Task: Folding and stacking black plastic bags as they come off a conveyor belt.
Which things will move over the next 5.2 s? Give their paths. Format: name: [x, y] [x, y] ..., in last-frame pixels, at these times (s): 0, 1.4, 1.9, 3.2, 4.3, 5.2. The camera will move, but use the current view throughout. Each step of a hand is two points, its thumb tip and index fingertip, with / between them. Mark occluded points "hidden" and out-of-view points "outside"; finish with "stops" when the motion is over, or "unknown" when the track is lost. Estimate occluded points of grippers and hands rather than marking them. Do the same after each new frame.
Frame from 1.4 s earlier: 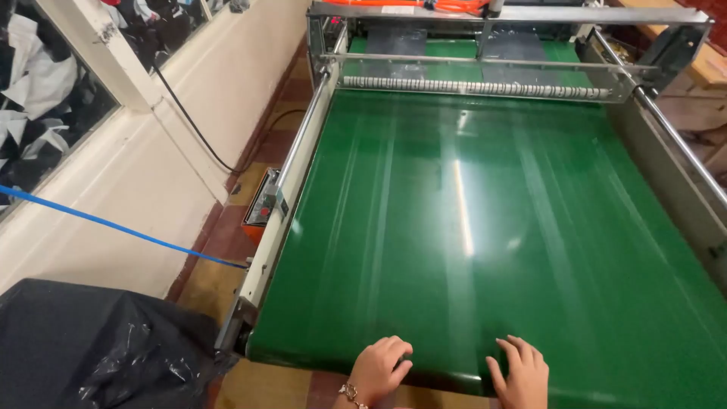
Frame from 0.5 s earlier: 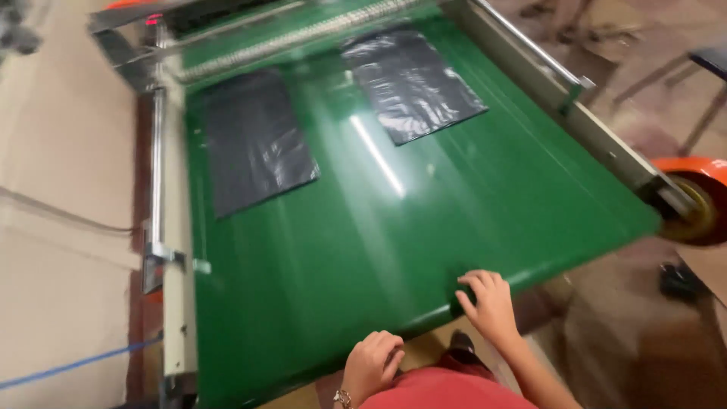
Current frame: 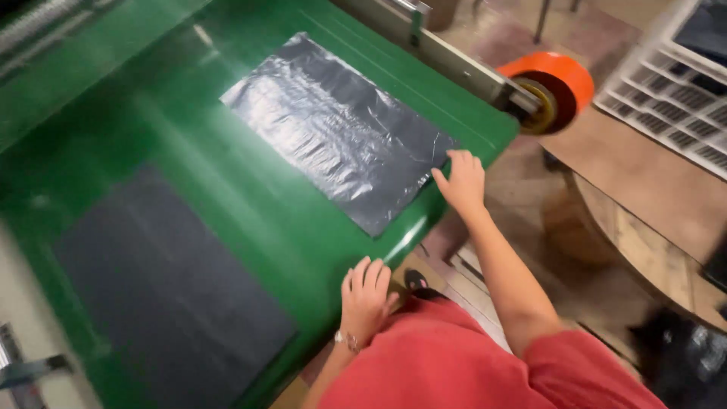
black plastic bag: [338, 131] [359, 160] [349, 171] [360, 179] [368, 169] [385, 172]
left hand: [395, 294]/[386, 271] [337, 226]/[332, 219] [279, 164]/[274, 170] [298, 207]/[291, 203] [346, 218]/[341, 222] [358, 174]/[343, 181]
right hand: [434, 170]/[449, 153] [450, 96]/[428, 127] [348, 93]/[352, 87] [409, 155]/[401, 153] [364, 219]/[342, 192] [413, 168]/[402, 178]

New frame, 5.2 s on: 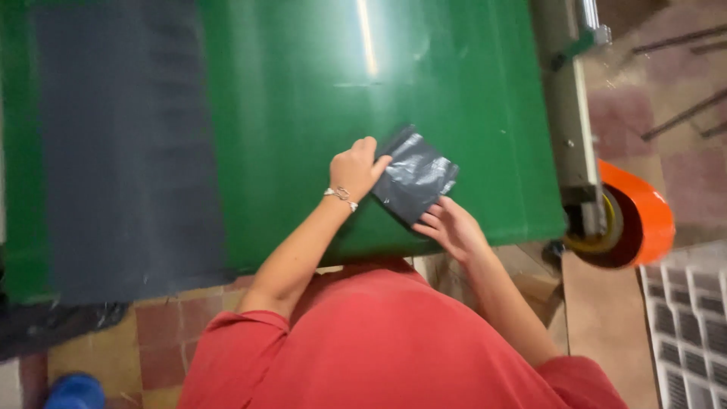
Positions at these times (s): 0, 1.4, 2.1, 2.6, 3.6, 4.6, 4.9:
black plastic bag: [131, 148] [121, 113] [166, 91] [148, 84] [131, 113] [172, 150] [174, 149]
left hand: [390, 160]/[371, 154] outside [56, 12]/[54, 7] [69, 47]/[84, 54] [116, 137]/[87, 93] [113, 121]/[144, 149] [133, 132]/[121, 137]
right hand: [442, 198]/[424, 194] [181, 132]/[178, 107] [189, 25]/outside [171, 17]/[179, 2] [104, 137]/[116, 82] [177, 171]/[173, 164] [195, 159]/[194, 155]

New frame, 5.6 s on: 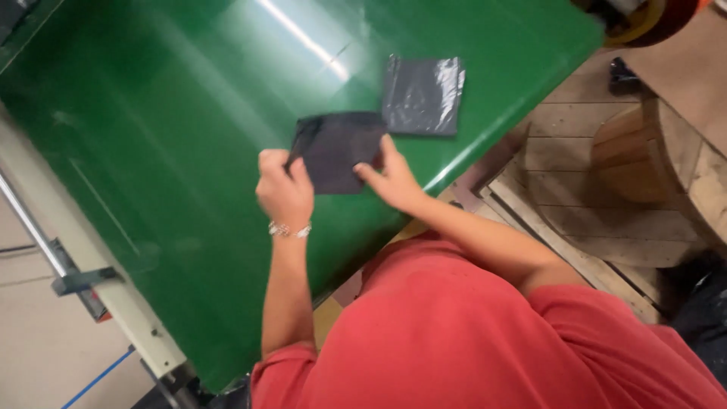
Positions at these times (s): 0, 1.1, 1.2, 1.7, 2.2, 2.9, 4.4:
black plastic bag: [337, 151] [430, 92] [440, 86] [615, 64] outside outside hidden
left hand: [300, 155]/[285, 154] [395, 87]/[372, 89] [398, 84]/[384, 76] [505, 90]/[500, 51] [471, 124]/[463, 105] [425, 180]/[418, 168] [260, 264]/[256, 262]
right hand: [359, 165]/[369, 140] [447, 111]/[456, 58] [450, 101]/[469, 41] [618, 67]/[625, 53] outside [689, 55]/[705, 42] [330, 212]/[322, 188]

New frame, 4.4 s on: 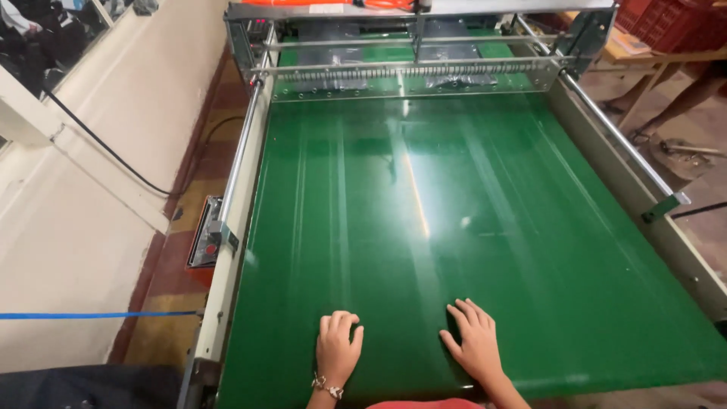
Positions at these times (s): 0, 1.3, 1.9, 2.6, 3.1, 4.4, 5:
black plastic bag: [331, 64] [331, 64] [331, 64] [332, 252] [332, 238] [333, 251] [327, 257]
left hand: [359, 328]/[358, 323] [373, 383]/[366, 364] outside/[324, 369] [267, 268]/[260, 262] [289, 203]/[283, 200] [290, 247]/[282, 231] [300, 294]/[284, 258]
right hand: [442, 332]/[450, 307] [399, 374]/[408, 322] outside/[372, 350] [385, 267]/[384, 257] [372, 198]/[377, 191] [360, 275]/[356, 255] [360, 261]/[370, 227]

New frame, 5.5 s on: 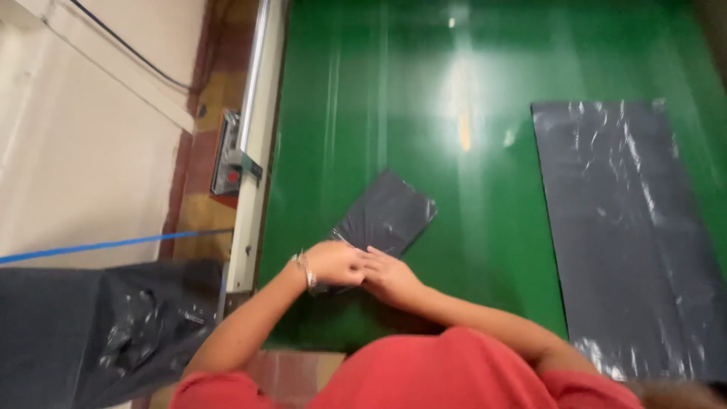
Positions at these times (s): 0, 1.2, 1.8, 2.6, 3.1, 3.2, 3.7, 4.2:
black plastic bag: [630, 241] [630, 241] [651, 244] [570, 213] [566, 218] [562, 215] [551, 219] [557, 214]
left hand: [365, 275]/[357, 271] [542, 373]/[586, 337] [660, 348]/[652, 345] [535, 175]/[528, 178] [592, 225]/[571, 187] [580, 236]/[581, 203] [554, 186]/[557, 184] [605, 227]/[589, 217]
right hand: [355, 284]/[355, 276] [623, 366]/[610, 373] [634, 376]/[641, 380] [678, 205]/[694, 201] [637, 187]/[653, 174] [638, 184]/[656, 167] [628, 172]/[652, 140] [618, 168]/[624, 155]

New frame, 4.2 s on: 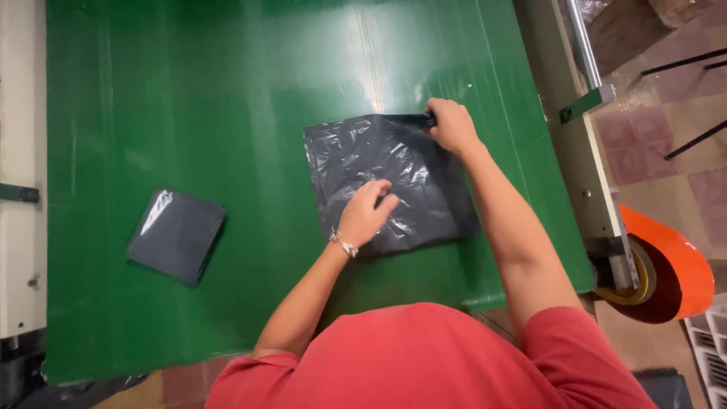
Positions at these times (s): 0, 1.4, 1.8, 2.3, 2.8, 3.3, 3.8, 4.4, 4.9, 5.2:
black plastic bag: [390, 182] [395, 219] [403, 223] [428, 222] [443, 226] [296, 227] [194, 220] [193, 250] [396, 348] [586, 404]
left hand: [396, 197]/[390, 187] [362, 272]/[348, 222] [382, 284]/[371, 278] [407, 203]/[393, 203] [423, 205]/[414, 194] [249, 242]/[231, 225] [157, 210]/[139, 192] [178, 237]/[170, 221] [417, 353]/[415, 317] [566, 383]/[568, 366]
right hand: [427, 129]/[430, 115] [435, 214]/[462, 180] [378, 281]/[374, 258] [447, 239]/[442, 231] [456, 243]/[454, 238] [313, 240]/[315, 224] [195, 236]/[202, 227] [186, 264]/[211, 209] [440, 396]/[444, 366] outside

